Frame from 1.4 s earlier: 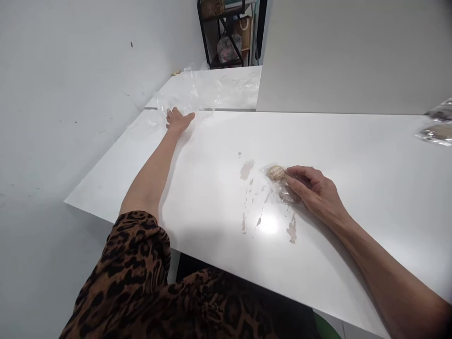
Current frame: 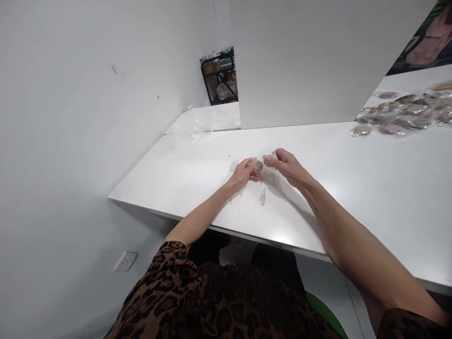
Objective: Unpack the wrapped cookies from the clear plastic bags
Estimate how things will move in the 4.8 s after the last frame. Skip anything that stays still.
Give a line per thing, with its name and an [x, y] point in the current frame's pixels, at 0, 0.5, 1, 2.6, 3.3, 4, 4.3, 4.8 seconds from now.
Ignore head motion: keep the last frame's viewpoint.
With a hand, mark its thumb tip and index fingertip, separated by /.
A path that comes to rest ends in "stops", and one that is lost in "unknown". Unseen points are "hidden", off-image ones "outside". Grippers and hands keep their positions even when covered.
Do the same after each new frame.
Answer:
tan wrapped cookie: [257, 167] [267, 161] [277, 161] [280, 155] [282, 155] hidden hidden hidden
grey-brown wrapped cookie: [269, 158] [269, 162] [279, 163] [281, 160] [279, 164] hidden hidden hidden
clear plastic bag: hidden hidden hidden [213, 134] [229, 129] [242, 139] [249, 154] [251, 153]
left hand: [257, 161]/[259, 161] [253, 156]/[256, 153] [245, 156]/[245, 152] [254, 168]/[258, 159] [233, 137]/[229, 131] [236, 139]/[239, 139] [249, 150]/[257, 150] [247, 151]/[258, 155]
right hand: [263, 155]/[274, 160] [262, 165]/[270, 157] [274, 164]/[279, 165] [267, 156]/[277, 156] [280, 148]/[288, 157] [278, 151]/[286, 152] [252, 150]/[259, 156] [261, 149]/[265, 151]

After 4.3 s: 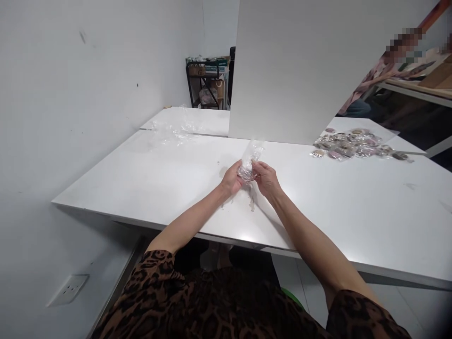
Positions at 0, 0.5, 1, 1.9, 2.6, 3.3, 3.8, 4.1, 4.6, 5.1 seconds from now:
clear plastic bag: [249, 164] [249, 162] [251, 161] [269, 183] [258, 197] [257, 189] [250, 190] [253, 195] [229, 206] [226, 190]
left hand: [243, 159]/[250, 160] [240, 159]/[249, 165] [237, 153]/[238, 156] [251, 168]/[258, 188] [227, 149]/[226, 155] [238, 155]/[242, 163] [234, 163]/[234, 161] [237, 161]/[238, 158] [221, 147]/[225, 146] [214, 116]/[224, 112]
right hand: [251, 160]/[253, 165] [257, 160]/[257, 161] [252, 168]/[264, 150] [272, 159]/[278, 156] [244, 177]/[241, 170] [253, 167]/[256, 159] [247, 171]/[246, 169] [244, 174]/[243, 168] [244, 170]/[243, 171] [247, 168]/[245, 169]

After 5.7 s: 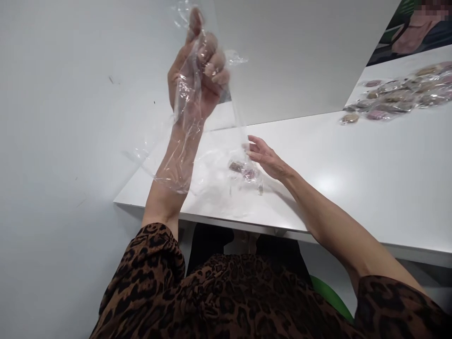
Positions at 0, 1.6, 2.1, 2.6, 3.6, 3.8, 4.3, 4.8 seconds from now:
clear plastic bag: [198, 132] [176, 110] [180, 129] [184, 132] [177, 134] [177, 134] [177, 134] hidden
brown wrapped cookie: [236, 167] [236, 167] [236, 167] [236, 167] [242, 158] [257, 157] [267, 156] [369, 102]
pink wrapped cookie: [249, 173] [249, 173] [249, 173] [249, 173] [259, 149] [259, 150] [271, 148] [375, 96]
left hand: [194, 43]/[195, 29] [158, 104]/[164, 105] [185, 135]/[180, 135] [191, 137]/[186, 136] [242, 150]/[242, 153] [254, 145]/[256, 150] [254, 146]/[257, 145] [256, 148]/[261, 148]
right hand: [248, 153]/[245, 137] [249, 153]/[249, 152] [245, 156]/[244, 157] [246, 158]/[249, 158] [252, 151]/[257, 147] [252, 147]/[259, 151] [264, 146]/[271, 152] [362, 97]/[366, 92]

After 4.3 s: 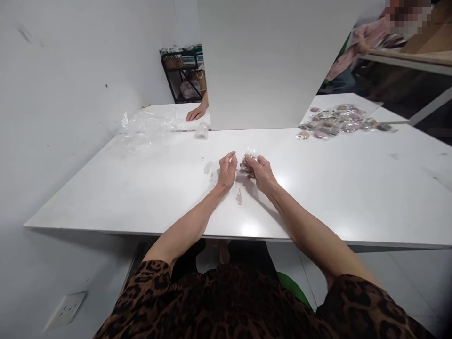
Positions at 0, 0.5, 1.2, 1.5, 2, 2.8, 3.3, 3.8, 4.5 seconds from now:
brown wrapped cookie: [247, 166] [321, 125] hidden hidden hidden hidden hidden hidden hidden
pink wrapped cookie: [251, 158] [324, 121] hidden hidden hidden hidden hidden hidden hidden
clear plastic bag: [201, 132] [201, 132] [201, 132] [202, 133] [204, 130] [220, 156] [227, 166] [233, 157] [249, 140]
left hand: [234, 154]/[236, 153] [236, 156]/[239, 156] [210, 151]/[211, 147] [207, 140]/[204, 136] [203, 136]/[199, 130] [215, 157]/[218, 156] [218, 160]/[217, 158] [215, 151]/[220, 156] [207, 154]/[200, 152]
right hand: [244, 155]/[250, 161] [315, 121]/[319, 117] [226, 162]/[229, 159] [227, 160]/[229, 160] [224, 160]/[223, 161] [228, 154]/[232, 158] [241, 144]/[246, 147] [256, 139]/[257, 142] [291, 136]/[292, 141]

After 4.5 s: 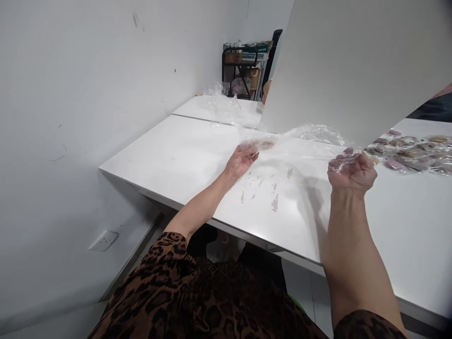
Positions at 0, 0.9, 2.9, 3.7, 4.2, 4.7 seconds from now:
clear plastic bag: [307, 146] [288, 164] [349, 197] [286, 164] [254, 163] [229, 99]
left hand: [254, 149]/[247, 145] [270, 169]/[270, 163] [299, 183]/[291, 154] [275, 127]/[267, 134] [253, 151]/[251, 152] [243, 121]/[235, 114]
right hand: [360, 154]/[360, 160] [294, 158]/[296, 161] [408, 142]/[397, 146] [293, 159]/[302, 138] [286, 159]/[287, 147] [287, 159]/[290, 157]

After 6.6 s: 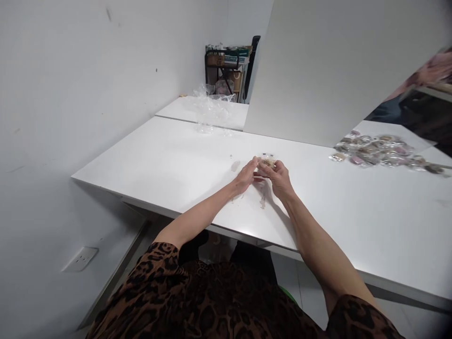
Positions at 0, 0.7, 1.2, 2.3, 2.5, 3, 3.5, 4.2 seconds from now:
clear plastic bag: [210, 110] [210, 110] [210, 110] [218, 111] [217, 114] [208, 110] [194, 113] [169, 117]
left hand: [257, 154]/[266, 160] [258, 156]/[263, 163] [254, 154]/[260, 161] [233, 125]/[219, 107] [231, 128]/[220, 116] [208, 119]/[204, 118] unknown

